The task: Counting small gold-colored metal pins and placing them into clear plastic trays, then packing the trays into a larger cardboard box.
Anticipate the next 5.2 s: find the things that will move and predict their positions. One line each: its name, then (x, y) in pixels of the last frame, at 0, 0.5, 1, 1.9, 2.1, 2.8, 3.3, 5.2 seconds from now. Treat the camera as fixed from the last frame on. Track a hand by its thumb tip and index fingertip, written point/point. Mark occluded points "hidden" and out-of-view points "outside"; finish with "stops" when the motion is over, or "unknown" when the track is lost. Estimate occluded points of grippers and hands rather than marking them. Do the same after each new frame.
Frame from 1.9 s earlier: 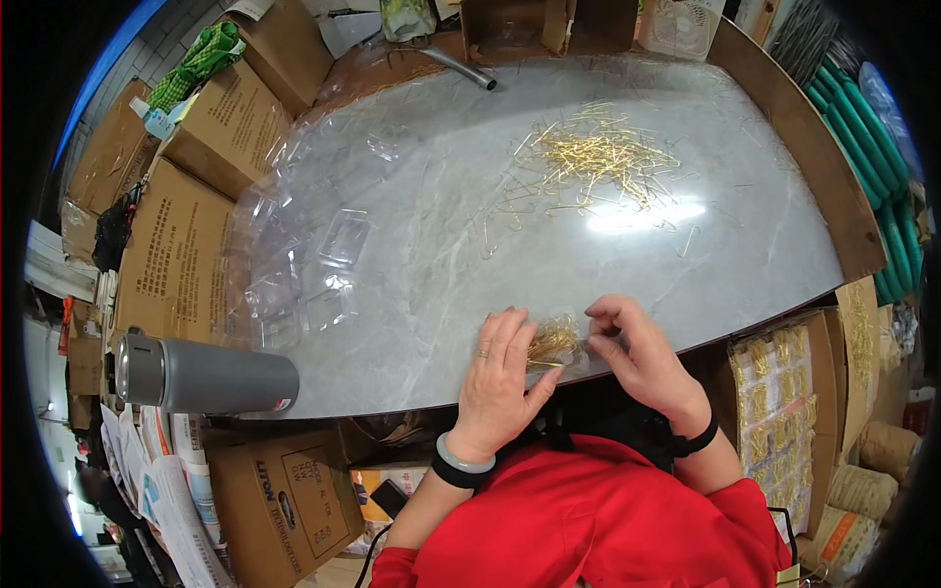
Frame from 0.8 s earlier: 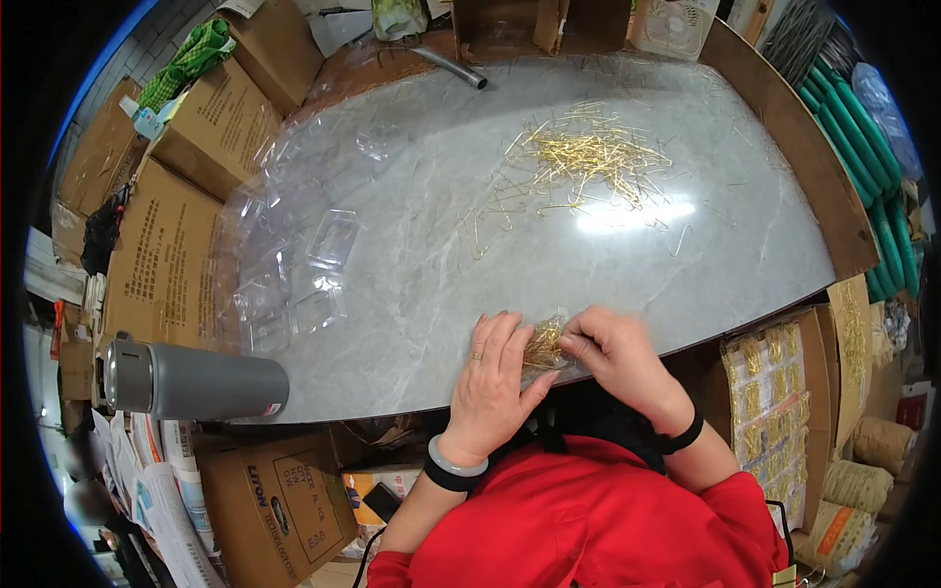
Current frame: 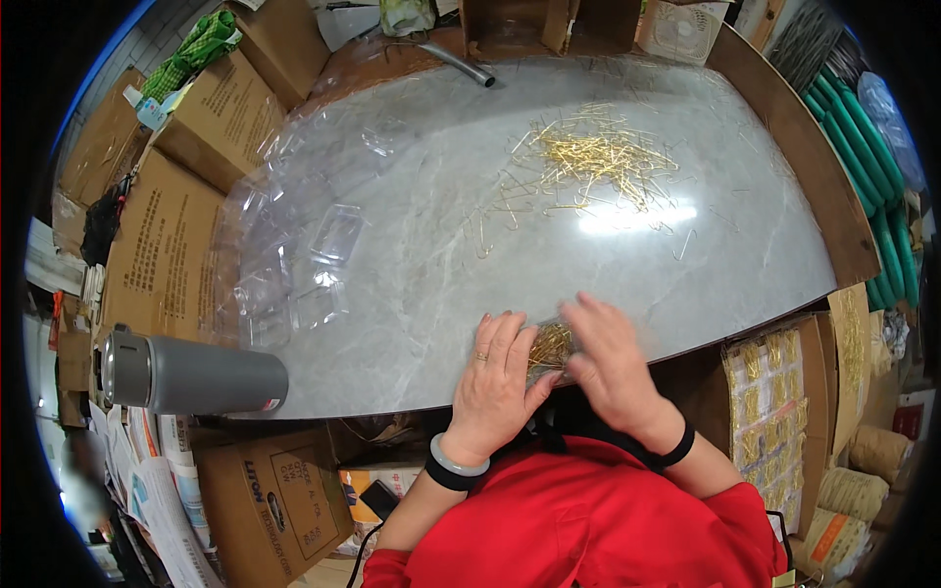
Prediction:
clear plastic tray of gold pins: (548, 345) (549, 349) (549, 347) (546, 351) (547, 352) (529, 364) (437, 329) (426, 330)
left hand: (552, 375)/(532, 325) (552, 374)/(532, 328) (553, 376)/(533, 328) (553, 376)/(531, 326) (552, 375)/(531, 326) (542, 389)/(513, 311) (458, 360)/(422, 309) (563, 355)/(536, 307)
right hand: (574, 351)/(573, 311) (570, 346)/(568, 313) (581, 337)/(591, 336) (575, 323)/(574, 311) (580, 343)/(571, 321) (539, 396)/(537, 331) (620, 250)/(594, 224) (675, 223)/(658, 199)

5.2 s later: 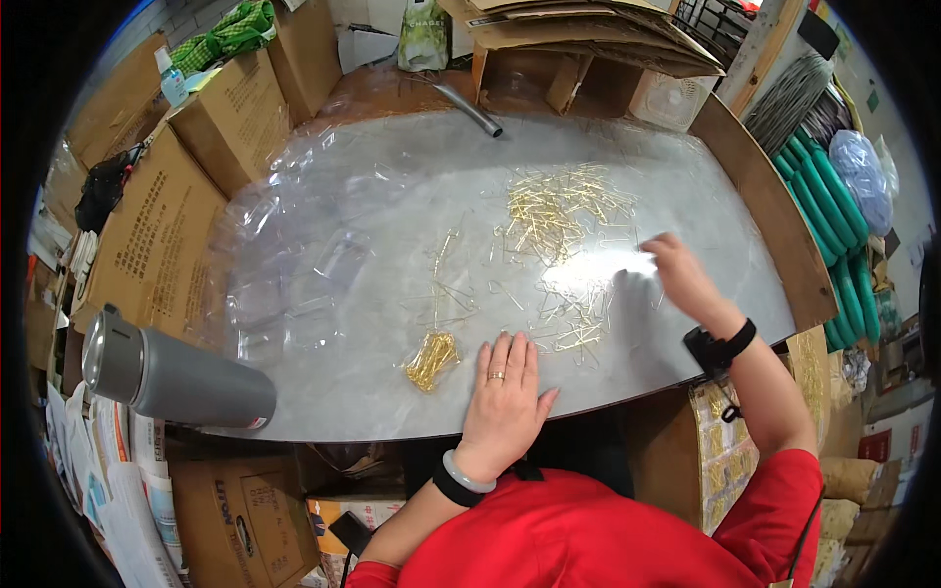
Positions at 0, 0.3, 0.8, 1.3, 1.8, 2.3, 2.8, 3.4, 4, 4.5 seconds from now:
small bunch of gold pins: (576, 316) (576, 316) (561, 327) (556, 352) (560, 366) (557, 370) (557, 364) (553, 360) (556, 369) (555, 376)
left hand: (553, 391)/(533, 346) (545, 399)/(549, 363) (548, 396)/(542, 346) (550, 385)/(548, 344) (549, 395)/(550, 354) (552, 384)/(551, 345) (552, 382)/(545, 340) (554, 385)/(532, 334) (551, 395)/(542, 342) (549, 396)/(544, 355)
right hand: (656, 278)/(642, 257) (651, 313)/(627, 272) (585, 348)/(581, 325) (586, 283)/(572, 255) (588, 349)/(573, 333) (573, 316)/(564, 295) (575, 319)/(562, 311) (573, 333)/(585, 311) (587, 389)/(574, 360) (585, 381)/(583, 335)

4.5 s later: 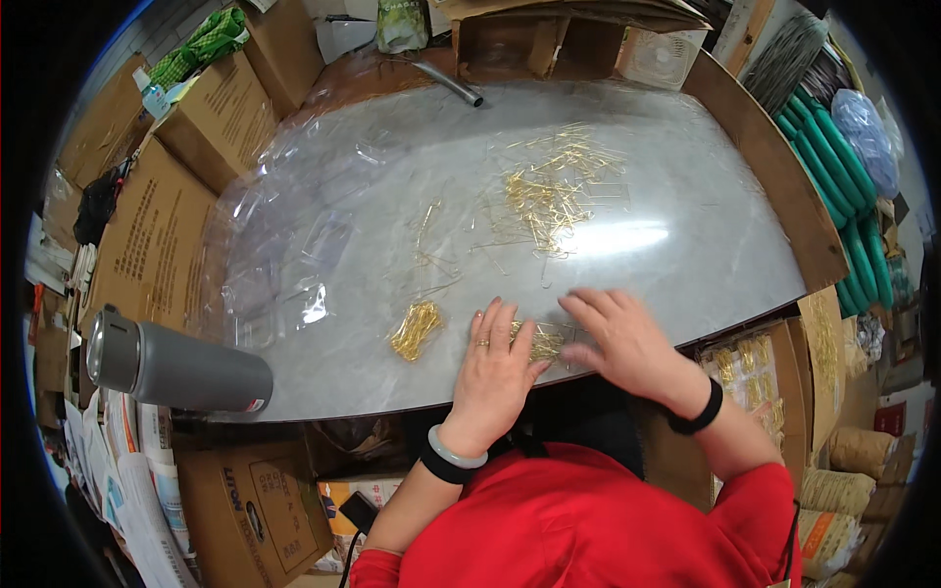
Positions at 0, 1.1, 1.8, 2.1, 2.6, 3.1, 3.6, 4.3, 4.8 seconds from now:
small bunch of gold pins: (543, 341) (543, 343) (524, 349) (517, 348) (514, 346) (516, 348) (543, 338) stops
left hand: (540, 362)/(531, 320) (536, 367)/(538, 315) (532, 378)/(513, 306) (516, 373)/(498, 330) (513, 368)/(498, 327) (519, 368)/(497, 331) (533, 369)/(528, 313) (538, 355)/(534, 325) (539, 367)/(537, 325)
right hand: (576, 344)/(570, 296) (574, 358)/(552, 343) (547, 367)/(536, 327) (546, 362)/(530, 331) (560, 359)/(533, 341) (554, 359)/(534, 333) (560, 358)/(550, 310) (576, 345)/(578, 317) (569, 351)/(566, 325)

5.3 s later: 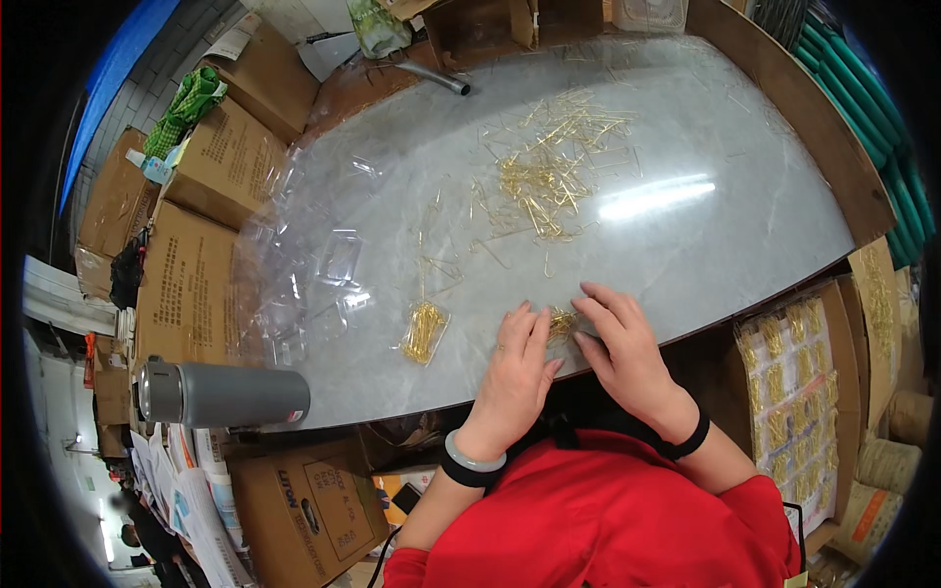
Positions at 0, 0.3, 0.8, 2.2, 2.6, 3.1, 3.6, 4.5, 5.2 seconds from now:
left hand: (550, 359)/(546, 312) (538, 356)/(535, 304) (539, 350)/(529, 306) (551, 371)/(557, 335) (551, 361)/(547, 323) (547, 353)/(544, 313) (547, 351)/(557, 308) (548, 358)/(563, 313) (550, 348)/(555, 304)
right hand: (580, 340)/(577, 304) (563, 355)/(553, 301) (566, 347)/(552, 318) (585, 328)/(548, 305) (586, 328)/(560, 309) (591, 303)/(592, 278) (588, 313)/(575, 303) (549, 234)/(538, 225) (609, 336)/(593, 301)

